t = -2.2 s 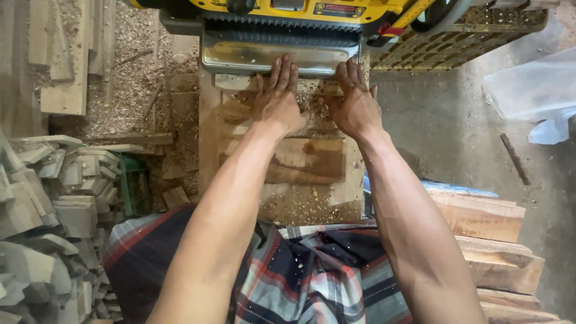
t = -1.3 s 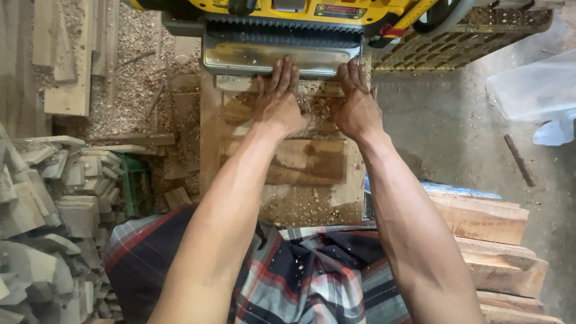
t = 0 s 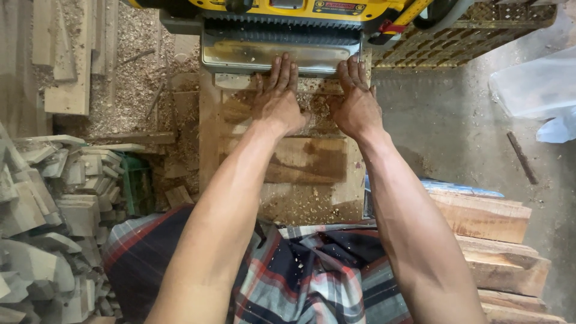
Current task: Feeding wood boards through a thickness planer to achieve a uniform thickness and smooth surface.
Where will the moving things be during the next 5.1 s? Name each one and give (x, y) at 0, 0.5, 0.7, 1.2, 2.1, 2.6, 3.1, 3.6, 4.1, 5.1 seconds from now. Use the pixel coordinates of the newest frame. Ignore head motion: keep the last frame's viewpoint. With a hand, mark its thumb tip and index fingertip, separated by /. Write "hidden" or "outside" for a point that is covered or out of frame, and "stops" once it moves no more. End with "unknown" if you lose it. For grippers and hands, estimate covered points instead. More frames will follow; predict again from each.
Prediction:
pale cream wood board: hidden hidden hidden outside outside outside outside outside (453, 238) (240, 134)
left hand: (311, 115)/(294, 62) (310, 114)/(294, 62) (311, 114)/(293, 62) (312, 113)/(295, 61) (437, 193)/(422, 188) outside outside outside (402, 276)/(392, 235) (258, 189)/(244, 153)
right hand: (333, 100)/(342, 60) (335, 101)/(342, 60) (336, 98)/(341, 60) (328, 100)/(342, 63) (465, 229)/(456, 234) outside outside outside (440, 291)/(457, 251) (272, 186)/(273, 146)

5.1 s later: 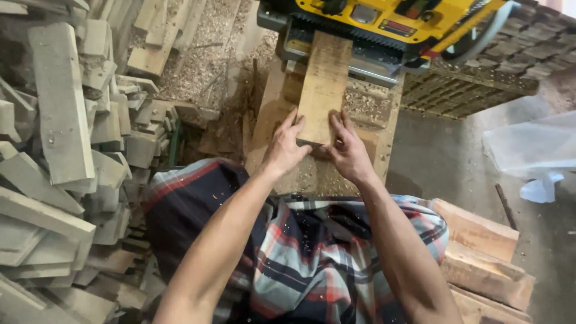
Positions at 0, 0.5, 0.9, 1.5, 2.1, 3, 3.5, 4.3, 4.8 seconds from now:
pale cream wood board: (324, 88) (329, 49) (330, 46) (330, 22) (330, 22) hidden hidden hidden hidden
left hand: (309, 151)/(304, 120) (314, 99)/(312, 76) (318, 87)/(310, 57) (317, 82)/(303, 44) (320, 92)/(306, 48) (317, 94)/(306, 50) stops
right hand: (324, 147)/(334, 114) (323, 98)/(335, 70) (334, 90)/(351, 62) (336, 81)/(354, 62) (340, 81)/(355, 59) (337, 88)/(353, 63) stops

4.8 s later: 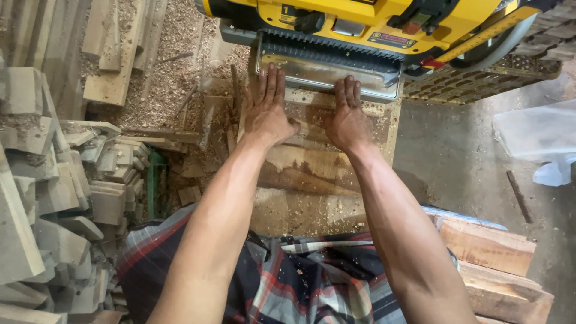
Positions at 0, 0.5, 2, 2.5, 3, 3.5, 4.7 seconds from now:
left hand: (294, 124)/(280, 71) (305, 127)/(285, 94) outside outside outside outside outside
right hand: (325, 117)/(340, 81) (357, 145)/(367, 124) outside outside outside outside outside

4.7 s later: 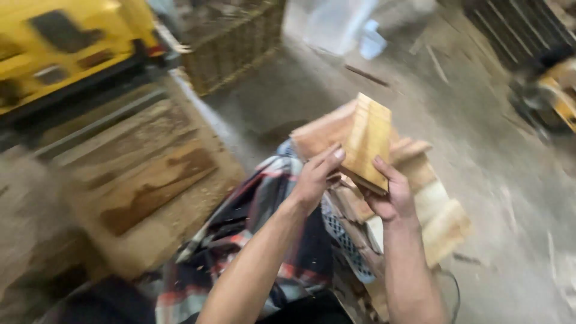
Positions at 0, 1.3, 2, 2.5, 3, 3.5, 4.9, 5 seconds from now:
golden yellow wood board: (367, 142) outside outside outside outside outside hidden hidden
left hand: (344, 151)/(340, 143) (65, 204)/(26, 188) (114, 212)/(78, 192) (90, 198)/(72, 179) (95, 158)/(79, 142) (91, 146)/(51, 132) (98, 159)/(63, 136) (98, 159)/(63, 137)
right hand: (374, 157)/(366, 150) (100, 176)/(98, 147) (126, 199)/(121, 165) (123, 182)/(115, 158) (120, 140)/(104, 123) (103, 134)/(98, 108) (114, 138)/(101, 110) (116, 139)/(101, 110)

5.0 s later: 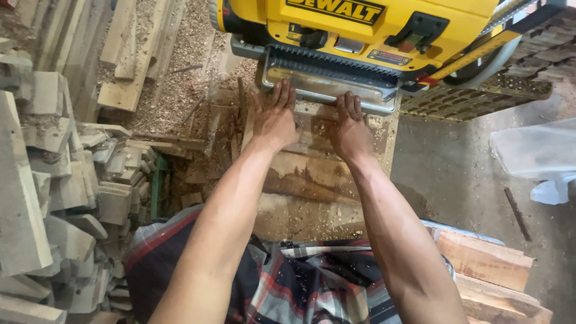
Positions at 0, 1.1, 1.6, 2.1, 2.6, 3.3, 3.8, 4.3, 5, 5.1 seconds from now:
left hand: (298, 127)/(292, 90) (301, 131)/(292, 91) (302, 132)/(292, 91) (302, 131)/(292, 91) (392, 191)/(379, 163) outside outside outside outside outside
right hand: (329, 128)/(340, 96) (329, 131)/(342, 96) (330, 132)/(341, 96) (330, 131)/(341, 96) (435, 225)/(451, 208) outside outside outside outside outside

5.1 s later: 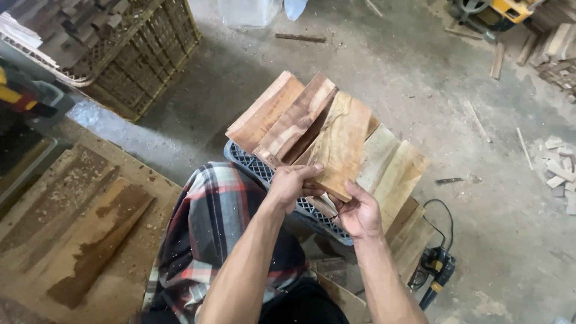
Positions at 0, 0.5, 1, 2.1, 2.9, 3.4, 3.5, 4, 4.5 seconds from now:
orange-tan board with rough edge: (340, 144) (338, 134) (278, 129) outside outside outside outside outside outside
left hand: (323, 167)/(320, 173) (320, 133)/(321, 137) (265, 142)/(266, 134) (55, 272)/(3, 279) (2, 232)/outside outside (3, 233)/outside outside outside
right hand: (347, 179)/(344, 170) (374, 142)/(358, 138) (320, 144)/(311, 135) (58, 261)/(33, 229) (15, 212)/outside (14, 209)/outside (11, 210)/outside (0, 204)/outside outside

